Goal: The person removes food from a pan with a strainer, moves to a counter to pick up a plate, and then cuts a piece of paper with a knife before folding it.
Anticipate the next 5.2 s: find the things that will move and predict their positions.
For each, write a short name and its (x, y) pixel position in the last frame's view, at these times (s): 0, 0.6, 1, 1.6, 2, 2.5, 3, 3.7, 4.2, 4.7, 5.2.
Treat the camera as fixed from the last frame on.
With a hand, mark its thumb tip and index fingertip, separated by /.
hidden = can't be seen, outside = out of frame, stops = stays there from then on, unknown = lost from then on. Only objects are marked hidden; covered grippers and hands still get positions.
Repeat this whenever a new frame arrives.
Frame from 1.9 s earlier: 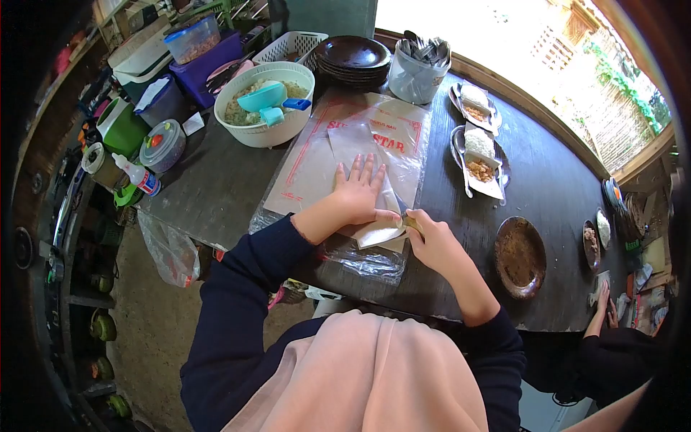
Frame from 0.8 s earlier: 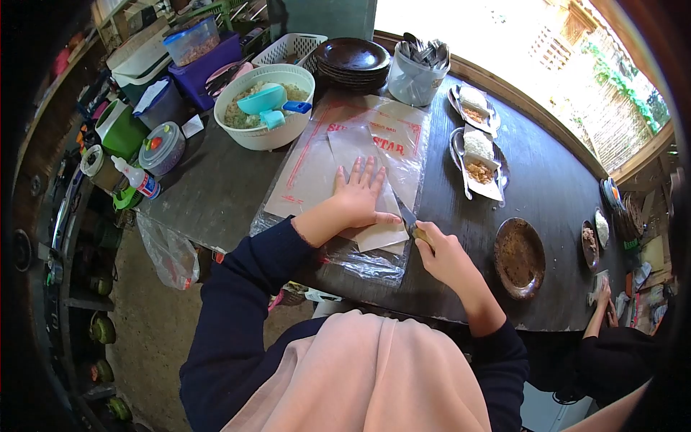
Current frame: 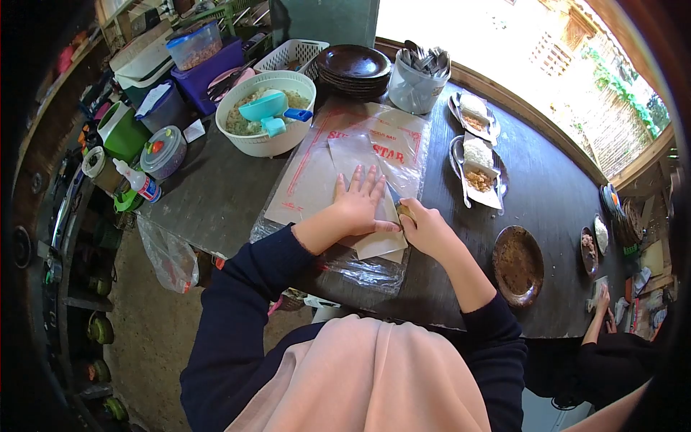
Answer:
kitchen knife with wooden handle: (398, 204) (394, 192) (393, 193) (406, 208) (402, 207) (393, 187) (395, 187) (411, 199) (429, 206) (439, 216) (440, 224)
right hand: (403, 219)/(404, 203) (400, 206)/(399, 191) (399, 206)/(400, 192) (415, 231)/(417, 216) (410, 227)/(412, 213) (398, 202)/(399, 191) (401, 202)/(402, 190) (425, 223)/(425, 207) (446, 234)/(446, 215) (458, 243)/(455, 221) (464, 252)/(459, 230)

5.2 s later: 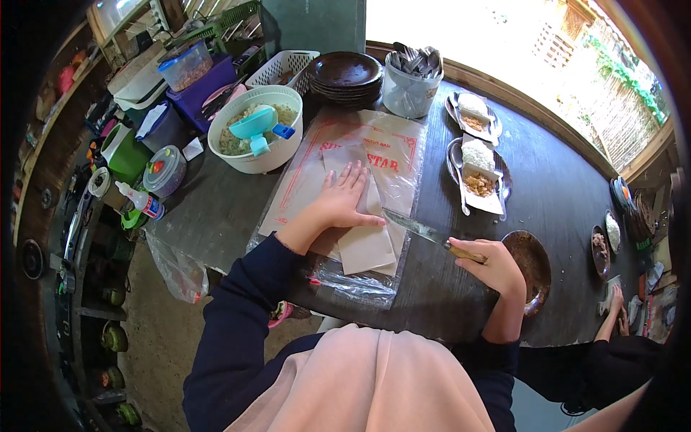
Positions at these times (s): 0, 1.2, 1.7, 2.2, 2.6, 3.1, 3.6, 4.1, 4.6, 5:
kitchen knife with wooden handle: (433, 235) (400, 218) (383, 189) (382, 192) (382, 189) (375, 182) (373, 177) (386, 203) (384, 197) (388, 203)
brown wrapping paper piece: hidden (359, 209) (359, 209) (357, 208) (359, 207) (360, 207) (359, 209) (363, 225) stops
right hand: (459, 264)/(453, 240) (412, 238)/(409, 221) (389, 210)/(393, 199) (385, 211)/(391, 201) (386, 210)/(391, 199) (380, 199)/(385, 189) (379, 195)/(384, 186) (392, 221)/(396, 208) (389, 216)/(395, 206) (395, 223)/(402, 213)

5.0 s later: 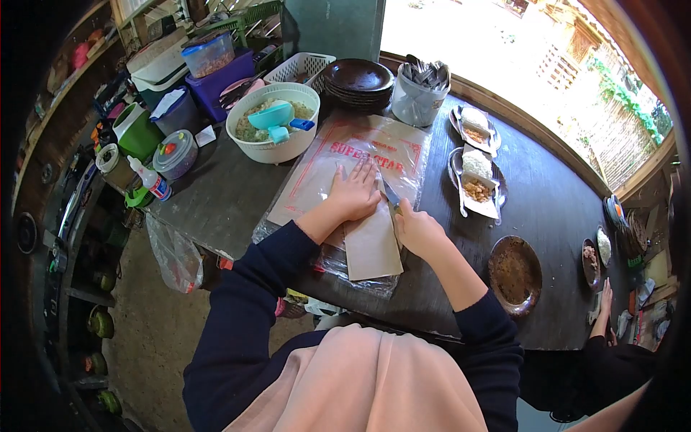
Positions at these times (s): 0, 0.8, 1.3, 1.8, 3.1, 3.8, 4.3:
kitchen knife with wooden handle: (393, 200) (390, 203) (387, 202) (380, 194) (377, 187) (375, 156) (355, 152)
right hand: (399, 218)/(406, 211) (400, 225)/(406, 217) (398, 225)/(404, 218) (392, 212)/(398, 203) (394, 207)/(399, 197) (393, 180)/(401, 167) (397, 194)/(400, 185)

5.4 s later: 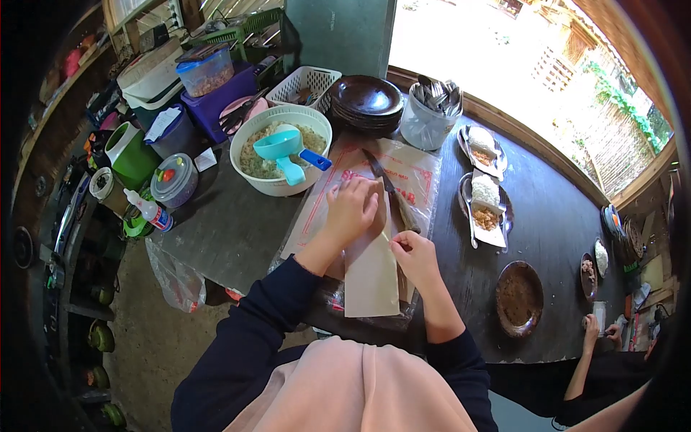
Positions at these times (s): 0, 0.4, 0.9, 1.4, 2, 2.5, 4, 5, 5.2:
brown wrapping paper piece: (370, 251) (400, 219) (418, 227) (405, 233) (417, 238) (410, 213) (411, 202) stops
left hand: (373, 198)/(374, 184) (374, 193)/(362, 169) (398, 220)/(401, 207) (395, 220)/(399, 202) (400, 223)/(400, 205) (396, 220)/(387, 233) (392, 213)/(396, 221) (395, 220)/(398, 221) (395, 222)/(398, 224)
right hand: (392, 245)/(396, 243) (426, 225)/(428, 223) (443, 225)/(454, 207) (413, 238)/(426, 213) (432, 230)/(431, 223) (442, 220)/(431, 229) (430, 224)/(425, 218) stops

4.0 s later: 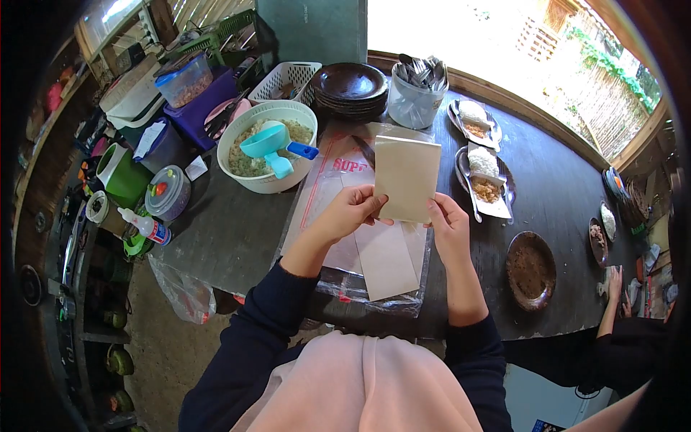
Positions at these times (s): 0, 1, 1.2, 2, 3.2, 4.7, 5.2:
brown wrapping paper piece: (406, 180) (408, 180) (410, 179) (410, 179) (406, 174) (426, 199) (425, 209)
left hand: (387, 194)/(393, 203) (391, 201)/(395, 202) (392, 203)/(395, 206) (391, 204)/(393, 209) (386, 198)/(389, 203) (414, 226)/(416, 226) (410, 235)/(414, 232)
right hand: (429, 201)/(423, 196) (426, 203)/(422, 194) (427, 202)/(422, 194) (428, 204)/(423, 194) (426, 209)/(425, 189) (414, 211)/(413, 206) (432, 205)/(429, 196)

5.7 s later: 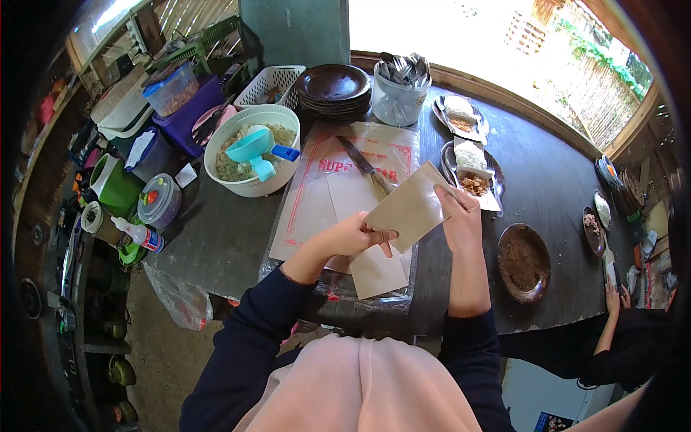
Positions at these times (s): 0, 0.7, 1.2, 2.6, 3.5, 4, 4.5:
brown wrapping paper piece: (410, 207) (408, 231) (408, 231) (372, 268) (374, 241) (373, 240) (372, 247)
left hand: (391, 239)/(396, 237) (383, 256)/(381, 259) (383, 255)/(385, 258) (389, 226)/(379, 240) (371, 203)/(362, 219) (375, 204)/(364, 222) (380, 217)/(376, 219)
right hand: (439, 189)/(432, 185) (434, 193)/(431, 206) (437, 194)/(435, 200) (386, 240)/(392, 238) (406, 221)/(409, 228) (396, 221)/(394, 219) (390, 224)/(393, 221)

